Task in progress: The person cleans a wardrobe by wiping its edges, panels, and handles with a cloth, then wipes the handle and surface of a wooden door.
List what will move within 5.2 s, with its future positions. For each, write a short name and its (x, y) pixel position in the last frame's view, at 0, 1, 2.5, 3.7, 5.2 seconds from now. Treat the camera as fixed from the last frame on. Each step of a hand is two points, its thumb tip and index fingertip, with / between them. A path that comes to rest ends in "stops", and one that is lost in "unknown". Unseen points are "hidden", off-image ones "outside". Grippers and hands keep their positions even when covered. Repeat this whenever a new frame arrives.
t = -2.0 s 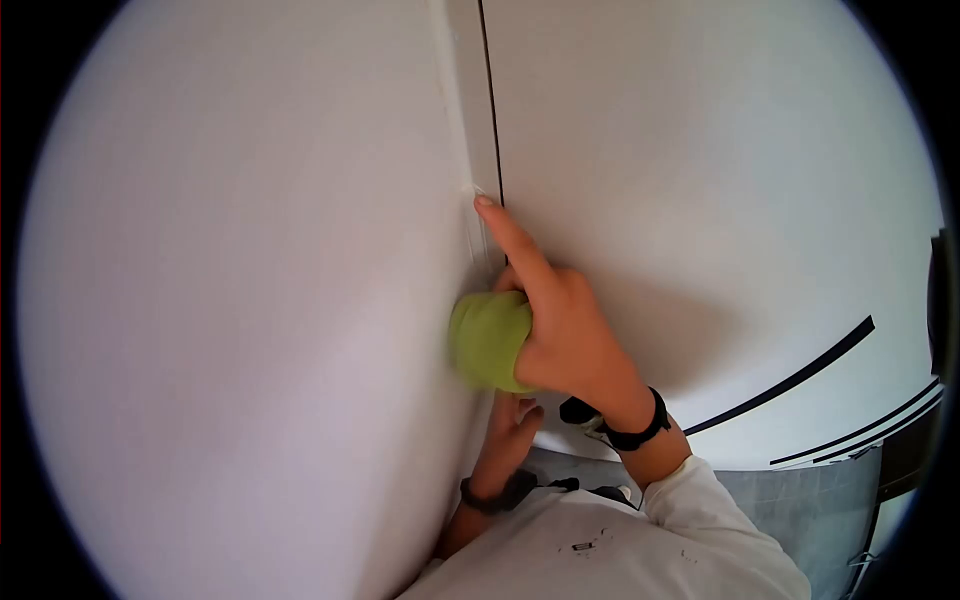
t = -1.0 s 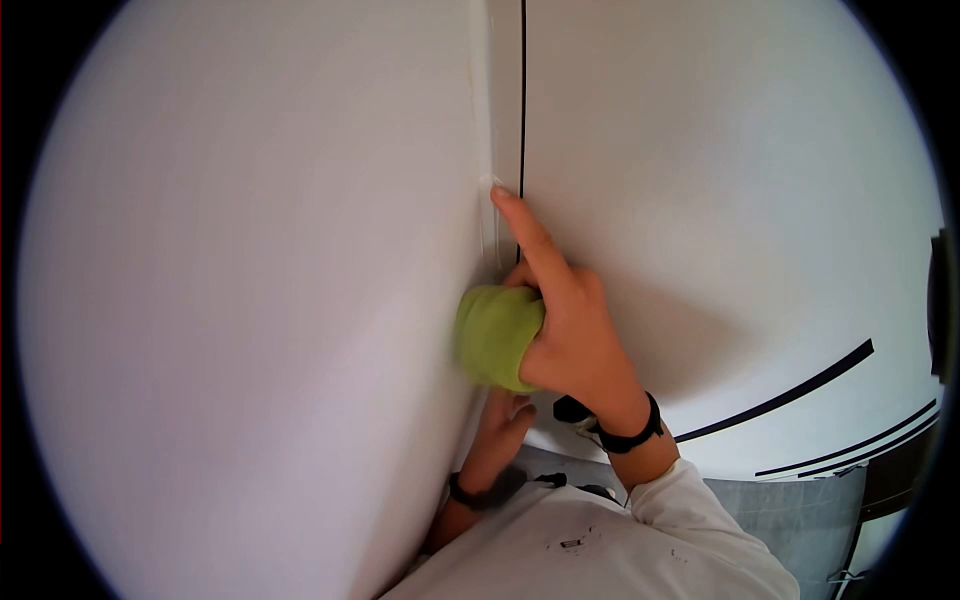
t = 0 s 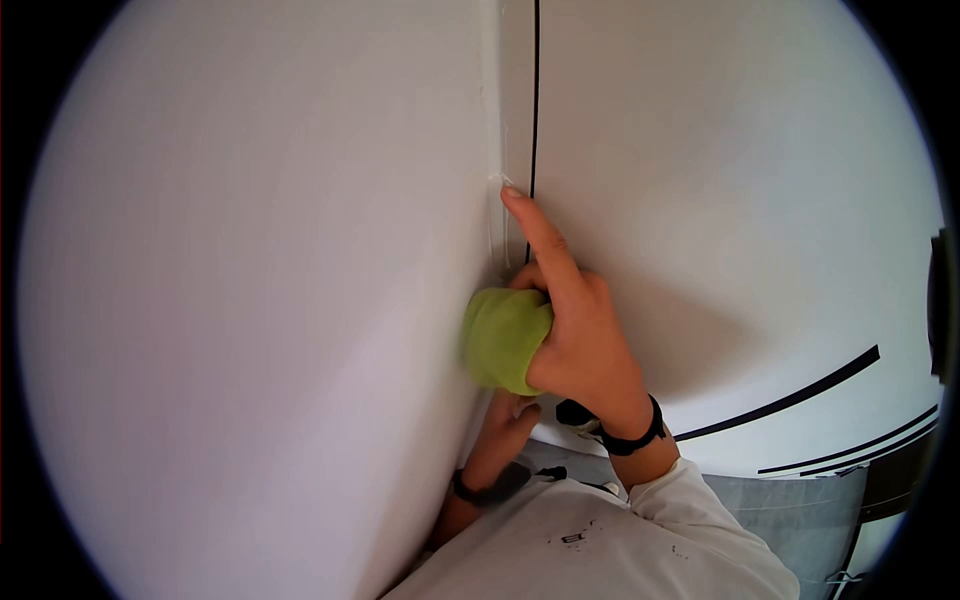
green cleaning cloth: (504, 339) (505, 332) (490, 343) (443, 342) (486, 338)
left hand: (534, 410)/(531, 369) (536, 415)/(521, 358) (537, 426)/(523, 364) (511, 430)/(500, 370) (538, 426)/(526, 366)
right hand: (508, 321)/(516, 198) (562, 319)/(501, 197) (542, 298)/(462, 182) (507, 323)/(418, 185) (535, 321)/(476, 207)

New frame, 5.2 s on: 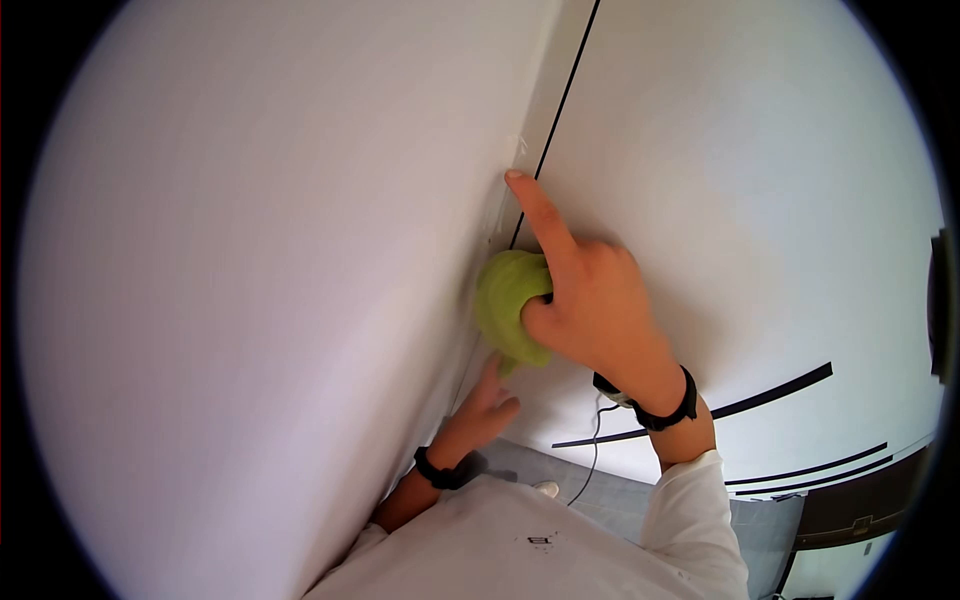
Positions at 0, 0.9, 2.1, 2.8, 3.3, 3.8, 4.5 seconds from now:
green cleaning cloth: (509, 303) (508, 303) (498, 305) (473, 308) (462, 318) (451, 337) (462, 324)
left hand: (512, 405)/(504, 346) (512, 404)/(503, 346) (512, 407)/(504, 349) (510, 400)/(499, 347) (493, 388)/(472, 327) (485, 372)/(467, 327) (496, 368)/(480, 324)
right hand: (551, 295)/(523, 183) (560, 296)/(521, 184) (546, 296)/(512, 182) (518, 298)/(481, 197) (505, 306)/(484, 207) (492, 337)/(470, 259) (489, 309)/(484, 225)

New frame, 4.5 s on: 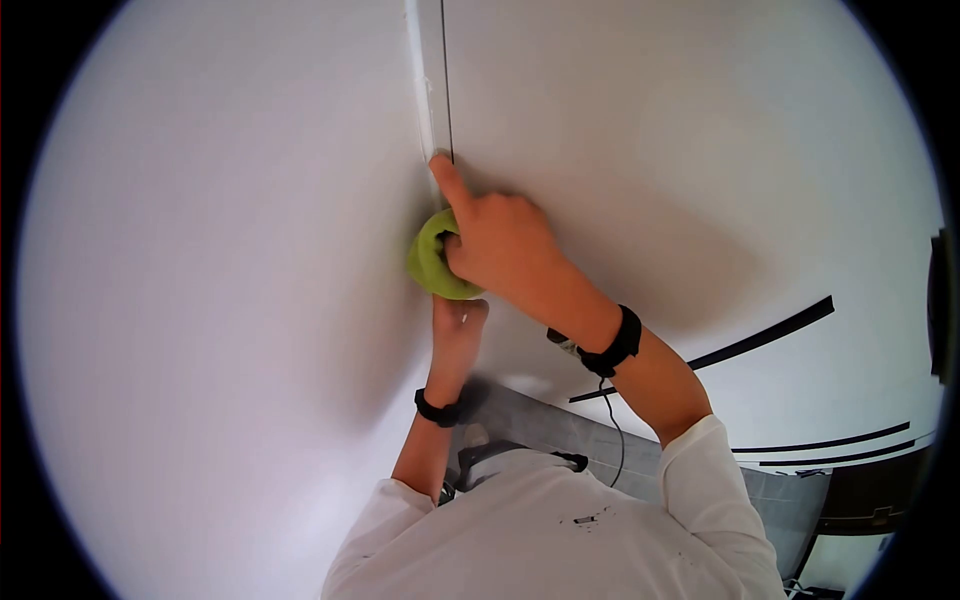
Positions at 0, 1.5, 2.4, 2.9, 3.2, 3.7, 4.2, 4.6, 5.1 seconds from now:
green cleaning cloth: (432, 255) (789, 552) (842, 519) (848, 523) (856, 527) hidden hidden hidden hidden
left hand: (480, 302)/(464, 260) outside/(832, 575) (839, 523)/(863, 498) (852, 521)/(868, 497) (860, 521)/(876, 500) (864, 529)/(874, 514) unknown
right hand: (458, 240)/(444, 166) (731, 542)/(747, 532) (798, 560)/(801, 558) (815, 557)/(823, 551) (826, 558)/(833, 554) unknown

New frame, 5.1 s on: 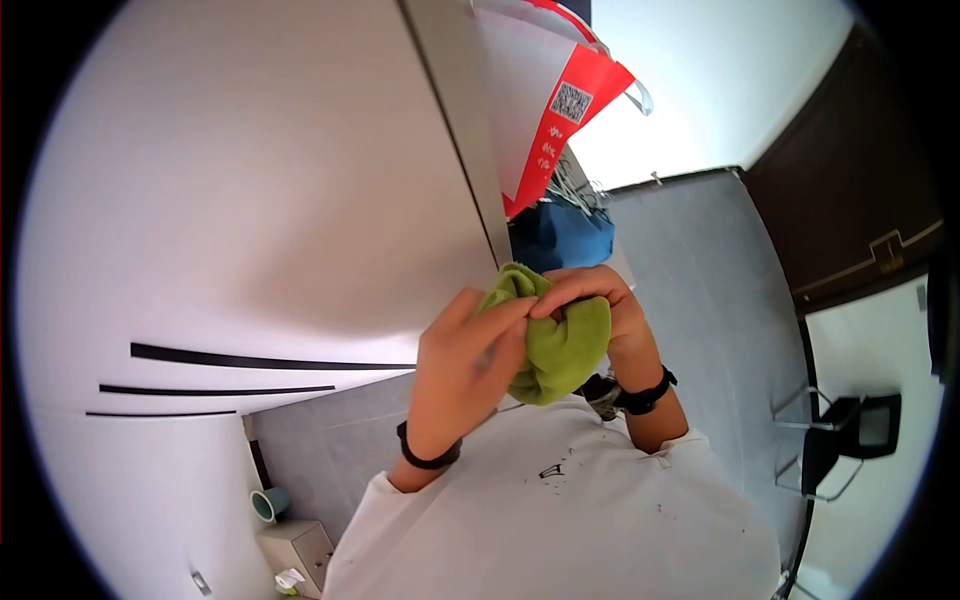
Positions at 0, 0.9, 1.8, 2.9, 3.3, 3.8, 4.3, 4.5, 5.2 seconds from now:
green cleaning cloth: (555, 342) (524, 281) (345, 261) (268, 303) (216, 396) (191, 410) (168, 404) (158, 406) (142, 392)
left hand: (512, 324)/(524, 301) (462, 381)/(434, 352) (414, 239)/(330, 218) (356, 343)/(327, 337) (245, 423)/(232, 429) (232, 428)/(229, 430) (197, 421)/(196, 422) (175, 419)/(169, 419) (151, 391)/(145, 393)
right hand: (581, 337)/(541, 316) (556, 219)/(562, 184) (518, 293)/(525, 217) (248, 289)/(209, 267) (186, 350)/(178, 340) (170, 409)/(162, 387) (144, 391)/(143, 387) (143, 393)/(140, 383) (135, 390)/(136, 395)

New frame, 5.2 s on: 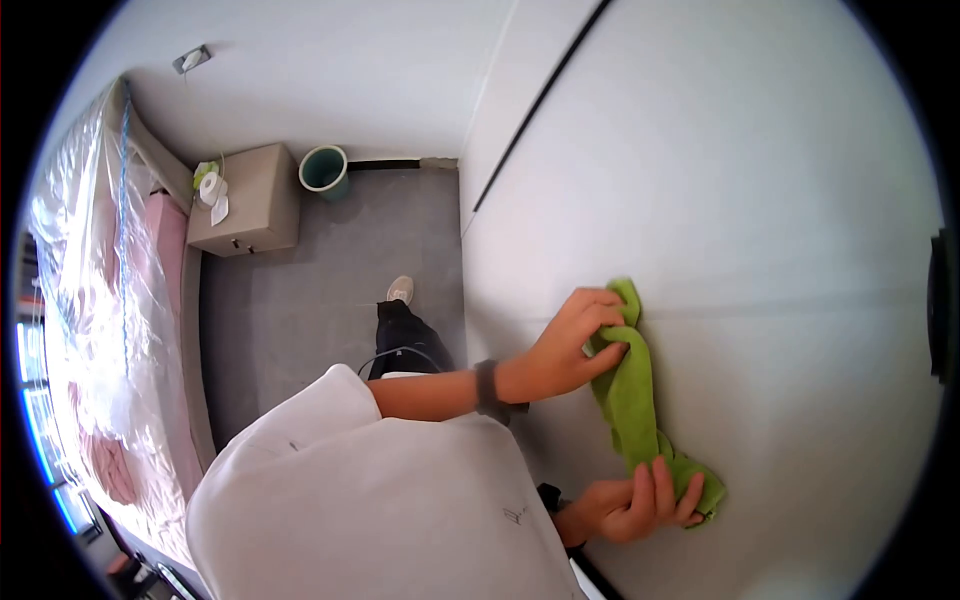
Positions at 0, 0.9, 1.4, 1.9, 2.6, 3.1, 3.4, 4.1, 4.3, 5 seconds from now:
green cleaning cloth: (636, 405) (632, 128) (709, 41) (682, 44) (581, 102) (632, 227) (612, 381) outside outside outside
left hand: (617, 345)/(622, 316) (615, 113)/(624, 93) (679, 50)/(706, 1) (651, 61)/(664, 14) (568, 105)/(595, 90) (664, 176)/(693, 162) (682, 360)/(720, 350) outside outside outside
right hand: (654, 478)/(643, 468) (682, 185)/(671, 169) (704, 77)/(745, 44) (657, 36)/(674, 16) (591, 113)/(607, 92) (574, 308)/(608, 305) (505, 384)/(527, 391) (430, 588)/(446, 589) outside outside

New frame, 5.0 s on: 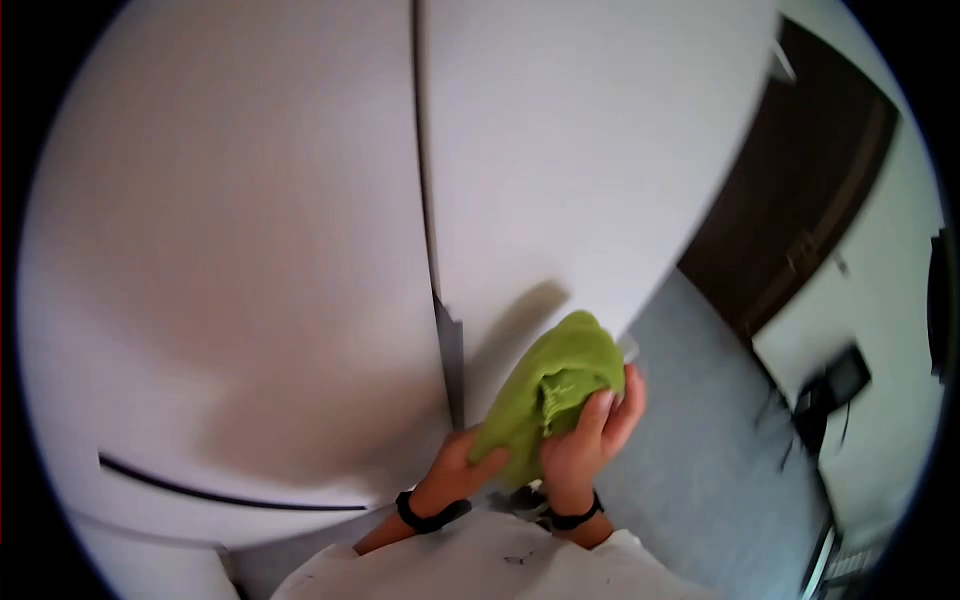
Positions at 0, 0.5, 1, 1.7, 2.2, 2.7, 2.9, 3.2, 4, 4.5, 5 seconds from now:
green cleaning cloth: (550, 390) (489, 404) (480, 383) (477, 443) (528, 442) (554, 467) (563, 474) (553, 483) (525, 486) (526, 369) (477, 407)
left hand: (505, 454)/(508, 442) (497, 454)/(497, 442) (493, 472)/(478, 467) (499, 500)/(485, 486) (548, 482)/(529, 470) (540, 491)/(551, 495) (539, 475)/(549, 481) (537, 490)/(538, 502) (534, 498)/(536, 502) (513, 506)/(500, 490) (525, 508)/(522, 495)
right hand: (596, 396)/(621, 368) (490, 367)/(486, 321) (503, 317)/(517, 285) (466, 367)/(462, 332) (474, 334)/(495, 308) (468, 402)/(478, 391) (483, 425)/(489, 410) (486, 446)/(480, 422) (490, 457)/(477, 449) (577, 379)/(608, 360) (490, 411)/(486, 372)

